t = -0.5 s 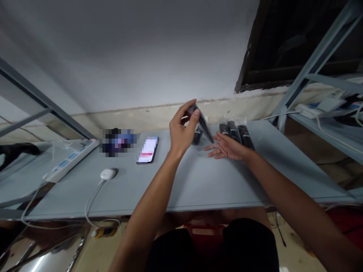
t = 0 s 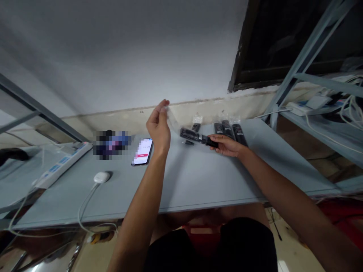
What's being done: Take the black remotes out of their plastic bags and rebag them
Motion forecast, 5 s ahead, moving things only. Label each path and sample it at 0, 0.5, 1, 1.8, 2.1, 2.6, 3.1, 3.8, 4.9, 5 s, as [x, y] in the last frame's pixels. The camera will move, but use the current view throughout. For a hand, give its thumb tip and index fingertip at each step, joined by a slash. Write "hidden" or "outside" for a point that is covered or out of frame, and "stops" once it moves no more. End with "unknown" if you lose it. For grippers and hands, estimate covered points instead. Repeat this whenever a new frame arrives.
black remote control: [199, 138] [206, 138] [222, 129] [203, 132] [196, 137] [196, 137] [195, 136] [194, 137] [196, 140] [196, 140]
clear plastic bag: [177, 126] [170, 144] [188, 148] [182, 154] stops
left hand: [166, 109]/[167, 102] [199, 146]/[203, 133] [193, 153]/[196, 140] [201, 147]/[206, 140] [198, 146]/[205, 137] [190, 145]/[193, 135] [183, 143]/[187, 134] [184, 144]/[188, 135] [192, 146]/[197, 137] [193, 147]/[199, 138]
right hand: [209, 139]/[208, 139] [211, 138]/[212, 137] [226, 120]/[225, 122] [207, 136]/[211, 134] [203, 142]/[203, 139] [208, 138]/[208, 134] [209, 139]/[208, 133] [210, 141]/[208, 131] [208, 135]/[207, 141] [207, 137]/[207, 142]

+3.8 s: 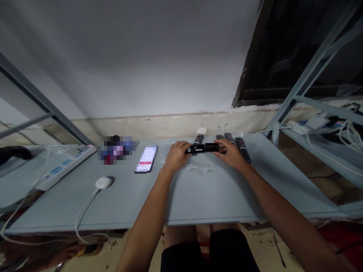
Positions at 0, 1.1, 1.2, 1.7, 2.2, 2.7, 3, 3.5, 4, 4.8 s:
black remote control: [200, 148] [203, 153] [203, 153] [207, 157] [214, 144] [215, 150] [215, 149] [214, 147] [208, 149] [210, 155]
clear plastic bag: [189, 168] [189, 168] [189, 168] [189, 168] [189, 168] [194, 159] [194, 158] [194, 158] [199, 154] [196, 181]
left hand: [189, 154]/[193, 145] [196, 157]/[202, 148] [197, 158]/[203, 149] [204, 162]/[208, 154] [200, 176]/[202, 155] [196, 166]/[198, 157] [195, 163]/[197, 157] [200, 166]/[200, 152] [204, 160]/[201, 147] [204, 156]/[203, 152]
right hand: [214, 152]/[213, 143] [213, 147]/[211, 152] [211, 149]/[211, 153] [211, 154]/[216, 156] [215, 149]/[214, 140] [211, 151]/[229, 133] [212, 151]/[225, 132] [211, 148]/[225, 133] [205, 152]/[220, 134] [211, 154]/[218, 135]

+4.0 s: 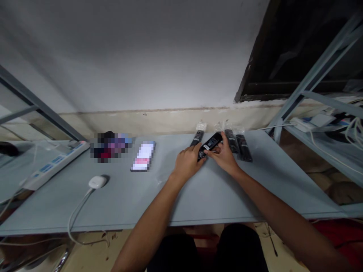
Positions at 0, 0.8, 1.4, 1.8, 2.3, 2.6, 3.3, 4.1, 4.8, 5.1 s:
black remote control: [209, 147] [210, 153] [209, 158] [203, 174] [199, 185] [198, 185] [198, 180] [199, 177] [205, 180] [204, 175]
clear plastic bag: [200, 155] [197, 185] [203, 199] [200, 190] [201, 183] [200, 180] [199, 174] [199, 173] [205, 177] [204, 172]
left hand: [204, 159]/[201, 145] [204, 155]/[203, 150] [207, 158]/[203, 161] [206, 152]/[201, 159] [202, 150]/[201, 155] [201, 148]/[199, 150] [202, 149]/[199, 146] [201, 149]/[199, 155] [198, 156]/[201, 158] [204, 161]/[200, 154]
right hand: [205, 150]/[221, 131] [211, 153]/[218, 132] [211, 158]/[211, 138] [206, 159]/[205, 154] [204, 159]/[206, 164] [205, 153]/[202, 157] [208, 149]/[203, 151] [205, 153]/[203, 157] [208, 156]/[206, 160] [203, 159]/[203, 156]

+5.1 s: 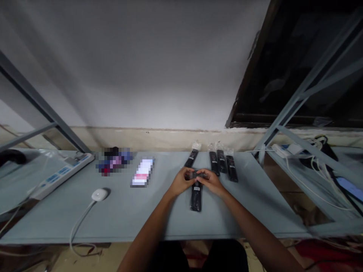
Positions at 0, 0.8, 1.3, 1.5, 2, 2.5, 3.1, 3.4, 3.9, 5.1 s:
black remote control: [196, 193] [205, 165] stops
clear plastic bag: [196, 190] [205, 162] stops
black remote control: [191, 159] [191, 159] [190, 163] [190, 163] [183, 165] [202, 175] [208, 186] [205, 189] [224, 184] [209, 176]
clear plastic bag: [192, 156] [192, 156] [190, 161] [191, 160] [185, 165] [202, 174] [186, 165] [171, 180] [184, 188] [194, 190]
left hand: [197, 179]/[194, 172] [193, 179]/[194, 170] [190, 176]/[190, 171] [191, 176]/[187, 166] [183, 170]/[181, 163] [195, 170]/[197, 163] [178, 159]/[180, 152] [197, 189]/[200, 175] [188, 195]/[193, 184] [211, 197]/[212, 184]
right hand: [197, 178]/[197, 175] [204, 156]/[202, 155] [220, 173]/[225, 162] [220, 176]/[225, 162] [220, 175]/[222, 166] [221, 179]/[209, 184] [219, 190]/[218, 189] [216, 190]/[213, 188] [230, 180]/[230, 184] [217, 180]/[219, 178]

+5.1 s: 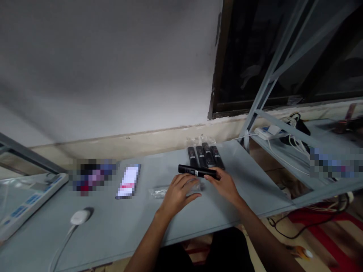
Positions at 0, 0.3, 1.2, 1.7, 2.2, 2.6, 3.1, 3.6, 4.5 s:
black remote control: [199, 172] [193, 178] [186, 180] [186, 180] [187, 181] [187, 182] [188, 182] [188, 182] [193, 186]
left hand: [200, 195]/[199, 181] [193, 183]/[198, 174] [178, 186]/[180, 176] [178, 186]/[179, 176] [179, 188]/[180, 179] [179, 188]/[180, 179] [179, 188]/[180, 180] [181, 189]/[181, 180] [187, 193]/[189, 183]
right hand: [205, 176]/[207, 172] [200, 181]/[198, 177] [205, 180]/[202, 178] [203, 183]/[202, 174] [205, 183]/[202, 174] [204, 185]/[202, 175] [204, 184]/[202, 175] [205, 184]/[203, 175] [200, 182]/[199, 182]

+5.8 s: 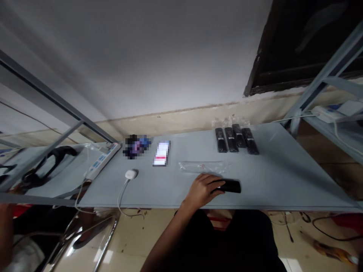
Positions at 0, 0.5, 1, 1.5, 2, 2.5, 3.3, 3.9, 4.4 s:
black remote control: [222, 185] [222, 184] [226, 183] [248, 165] [248, 160] [245, 158] [225, 171] [214, 183] [212, 189]
clear plastic bag: [202, 167] [202, 167] [202, 167] [196, 167] [190, 172] [191, 174] [216, 190] [213, 186] [213, 187]
left hand: [225, 193]/[225, 184] [225, 193]/[225, 183] [228, 192]/[230, 178] [228, 181]/[227, 159] [222, 174]/[223, 161] [224, 175]/[225, 161] [226, 164]/[226, 163] [224, 157]/[222, 159] [223, 157]/[220, 158]

